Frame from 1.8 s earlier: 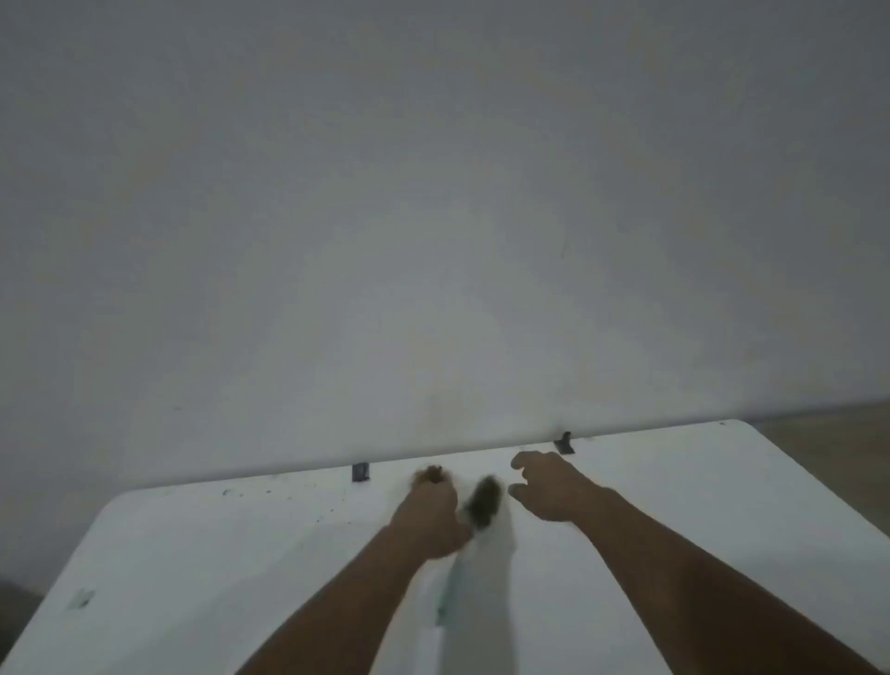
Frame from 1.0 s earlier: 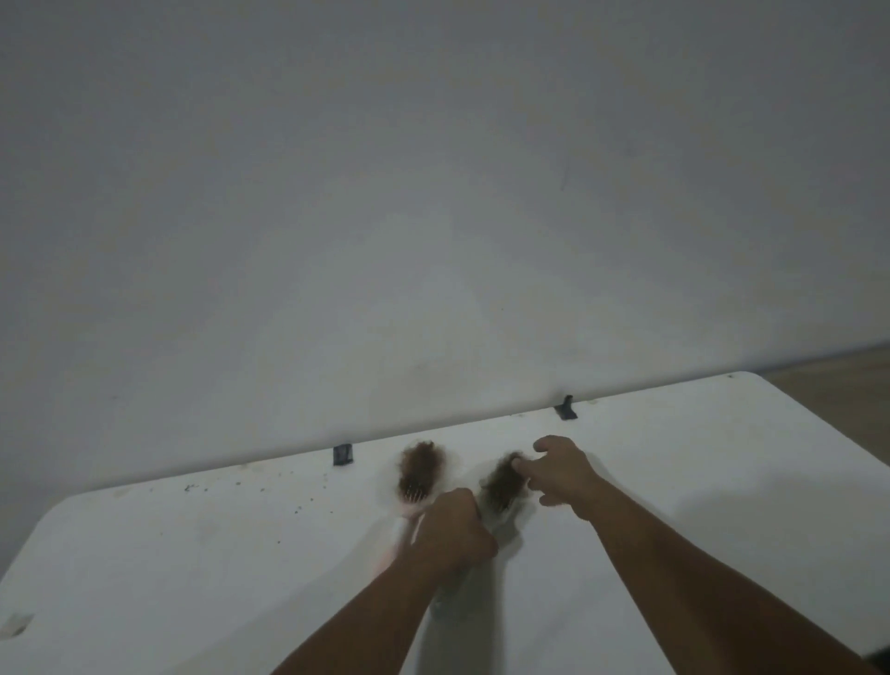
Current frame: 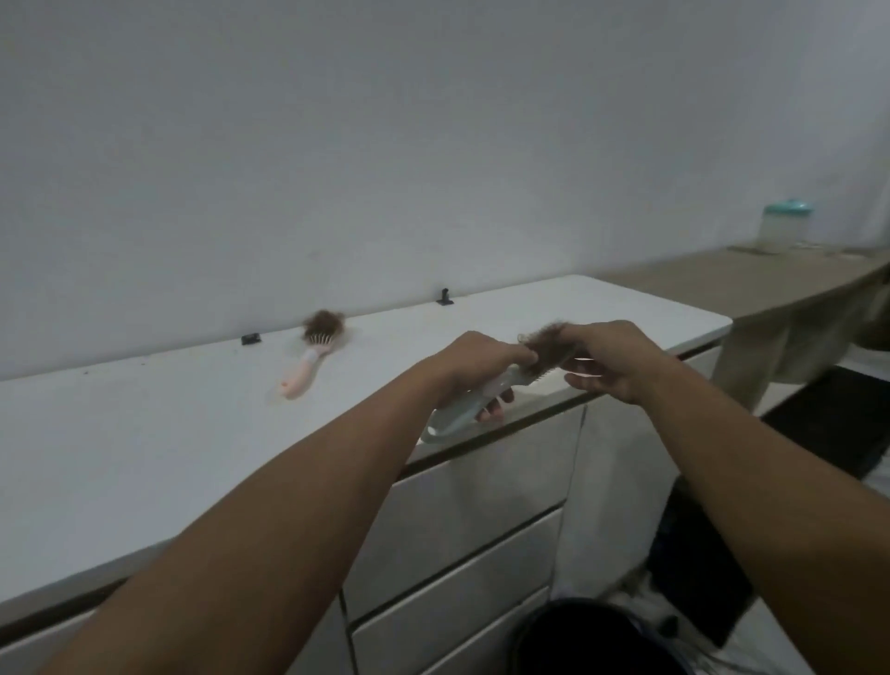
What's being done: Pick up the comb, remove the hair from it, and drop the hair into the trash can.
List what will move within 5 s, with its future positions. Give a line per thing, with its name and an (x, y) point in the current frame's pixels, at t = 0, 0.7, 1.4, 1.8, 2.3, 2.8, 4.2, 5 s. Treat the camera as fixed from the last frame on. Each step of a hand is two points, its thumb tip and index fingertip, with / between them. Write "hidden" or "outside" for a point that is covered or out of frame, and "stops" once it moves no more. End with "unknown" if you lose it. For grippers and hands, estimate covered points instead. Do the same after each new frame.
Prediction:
light blue hairbrush: (498, 385) (578, 598) outside outside outside outside outside outside
dark brown hair clump: (547, 347) (626, 560) (615, 673) outside outside outside outside outside
left hand: (533, 359)/(521, 377) (613, 555)/(598, 601) (599, 674)/outside outside outside outside outside outside
right hand: (552, 340)/(553, 341) (637, 555)/(632, 538) (630, 663)/(621, 652) outside outside outside outside/(593, 673) outside

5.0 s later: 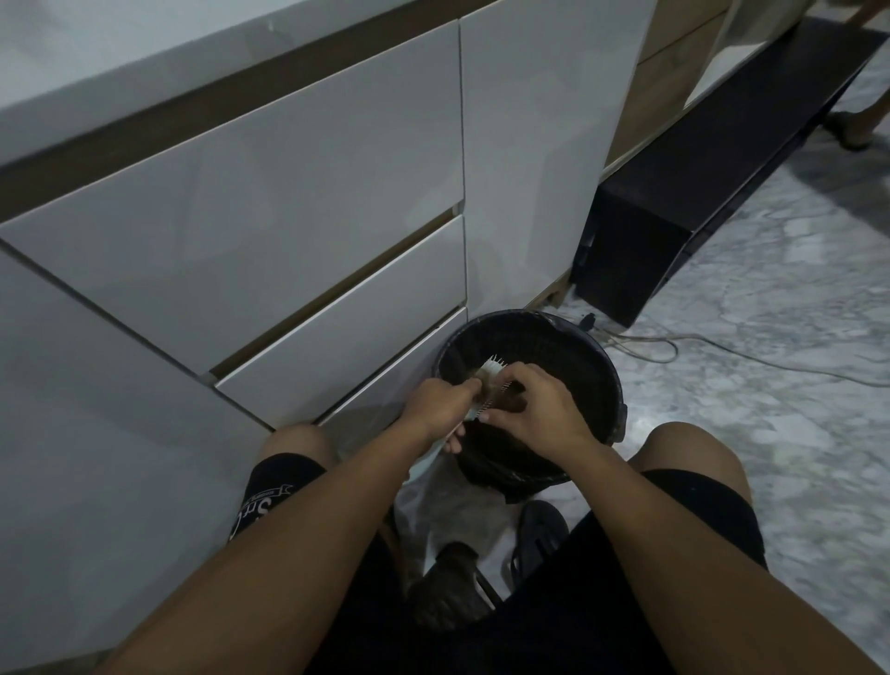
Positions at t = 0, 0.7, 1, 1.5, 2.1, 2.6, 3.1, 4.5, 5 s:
light blue hairbrush: (463, 409) (461, 411) (462, 404) (455, 415) (453, 420) (447, 417) (461, 408) (451, 402) (473, 407)
dark brown hair clump: (496, 394) (507, 393) (494, 389) (495, 393) (502, 392) (519, 401) (516, 409) (521, 441) hidden
left hand: (477, 383)/(469, 417) (472, 385)/(464, 416) (475, 387)/(468, 413) (467, 398)/(460, 422) (465, 404)/(464, 426) (439, 415)/(444, 423) (461, 404)/(467, 415) (446, 405)/(458, 399) (472, 410)/(480, 401)
right hand: (482, 417)/(492, 386) (510, 407)/(504, 377) (495, 398)/(489, 391) (502, 406)/(500, 370) (503, 403)/(496, 371) (523, 381)/(516, 370) (512, 386)/(509, 379) (517, 417)/(517, 388) (498, 383)/(505, 388)

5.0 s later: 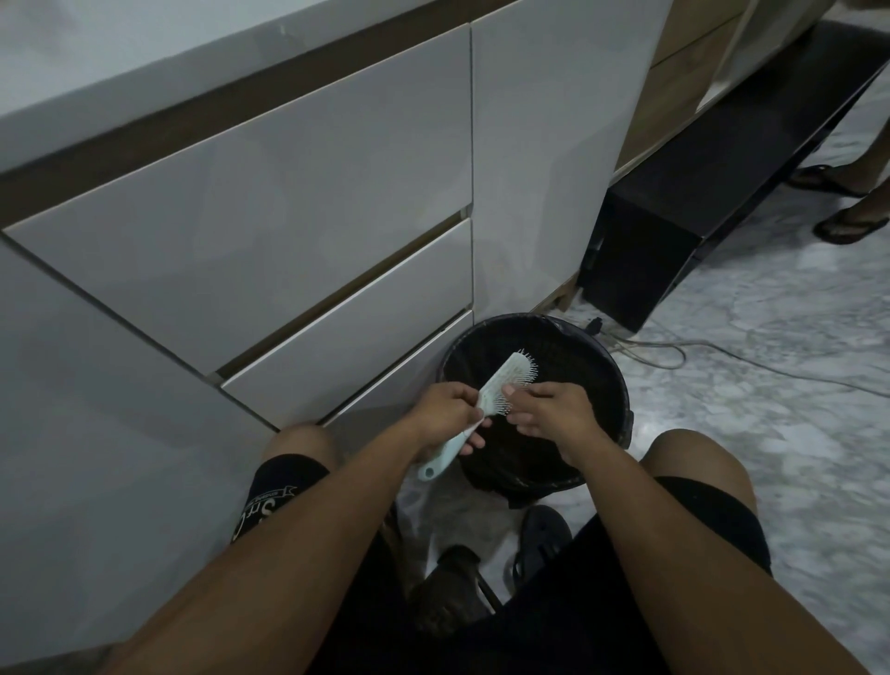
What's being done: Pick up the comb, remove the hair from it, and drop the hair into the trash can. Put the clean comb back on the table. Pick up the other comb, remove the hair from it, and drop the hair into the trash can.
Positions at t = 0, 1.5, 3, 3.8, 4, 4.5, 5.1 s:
light blue hairbrush: (478, 412) (482, 402) outside (20, 4) stops
left hand: (477, 414)/(486, 406) (480, 408)/(483, 394) outside outside outside outside outside
right hand: (504, 388)/(511, 393) (520, 388)/(541, 375) outside outside outside outside outside

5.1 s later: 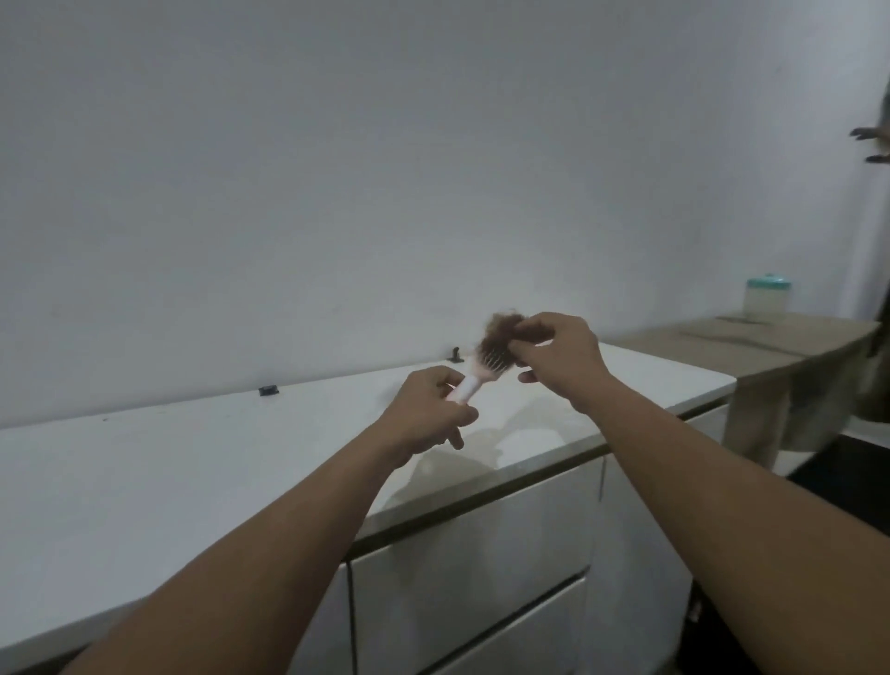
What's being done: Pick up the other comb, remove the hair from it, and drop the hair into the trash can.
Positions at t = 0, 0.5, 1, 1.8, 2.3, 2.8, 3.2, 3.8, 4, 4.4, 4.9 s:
pink hairbrush: (467, 385) (581, 510) outside outside outside outside outside outside outside outside outside
reddish brown hair clump: (502, 338) (623, 465) (659, 647) outside outside outside outside outside outside outside outside
left hand: (470, 415)/(468, 394) (595, 543)/(583, 501) outside outside outside outside outside outside outside outside outside
right hand: (516, 346)/(515, 333) (646, 467)/(642, 452) (659, 656)/(662, 613) outside outside outside outside outside outside outside outside

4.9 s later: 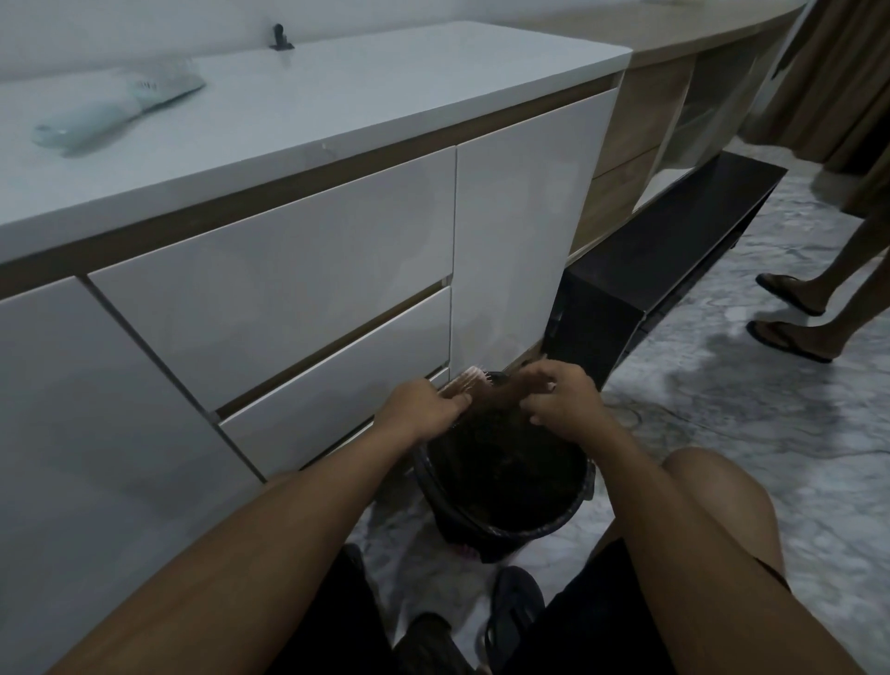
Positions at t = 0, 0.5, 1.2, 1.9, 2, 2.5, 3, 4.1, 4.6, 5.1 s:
pink hairbrush: (445, 401) (443, 399) (441, 402) (432, 416) (436, 417) (441, 409) (439, 390) (449, 390) (440, 392) (454, 396)
reddish brown hair clump: (498, 394) (494, 391) (492, 389) (485, 384) (485, 385) (492, 388) (495, 379) (494, 377) (501, 375) (498, 390)
left hand: (471, 394)/(438, 415) (467, 396)/(448, 408) (466, 401)/(458, 408) (457, 385)/(454, 408) (464, 388)/(461, 410) (468, 383)/(457, 407) (461, 370)/(453, 398) (468, 373)/(470, 390) (458, 368)/(453, 386) (477, 344)/(470, 394)
right hand: (526, 403)/(514, 383) (526, 395)/(528, 389) (521, 392)/(521, 383) (510, 393)/(512, 376) (492, 390)/(504, 366) (514, 388)/(510, 376) (523, 387)/(524, 384) (481, 397)/(511, 372) (529, 374)/(527, 370) (495, 384)/(493, 370)

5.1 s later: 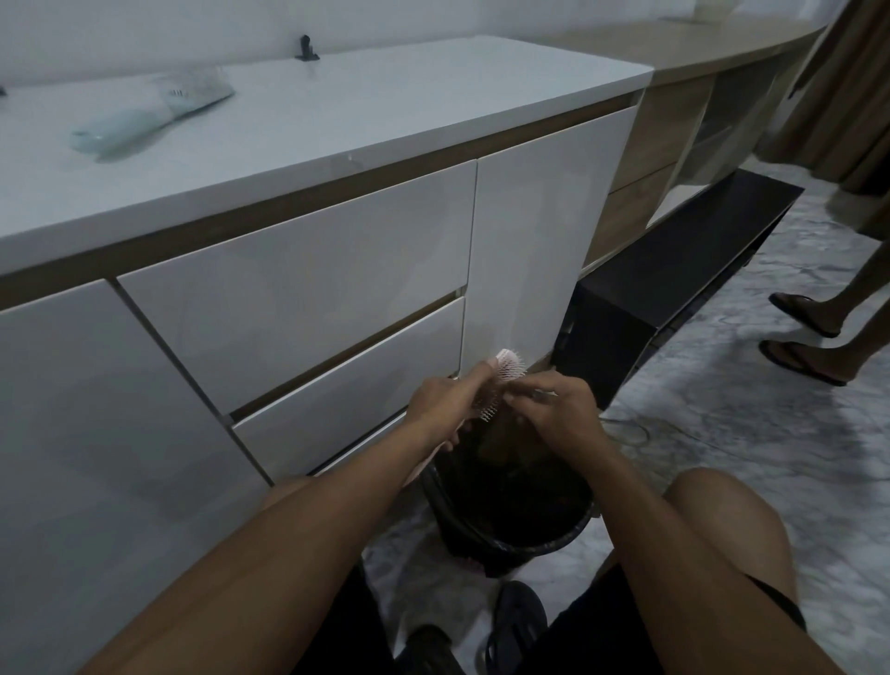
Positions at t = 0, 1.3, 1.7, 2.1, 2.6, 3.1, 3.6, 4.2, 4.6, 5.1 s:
reddish brown hair clump: (510, 404) (517, 404) (513, 405) (504, 394) (514, 417) (521, 418) (514, 407) (515, 424) stops
left hand: (492, 357)/(482, 406) (488, 381)/(474, 412) (477, 377)/(470, 407) (473, 384)/(473, 410) (476, 384)/(473, 409) (482, 403)/(468, 418) (488, 419)/(487, 424) (490, 409)/(490, 418) stops
right hand: (509, 397)/(506, 383) (530, 389)/(522, 380) (521, 394)/(529, 395) (493, 414)/(503, 372) (513, 401)/(516, 386) (525, 395)/(523, 391) (515, 407)/(502, 386) (512, 395)/(509, 369) (532, 385)/(527, 379) (526, 388)/(520, 379)

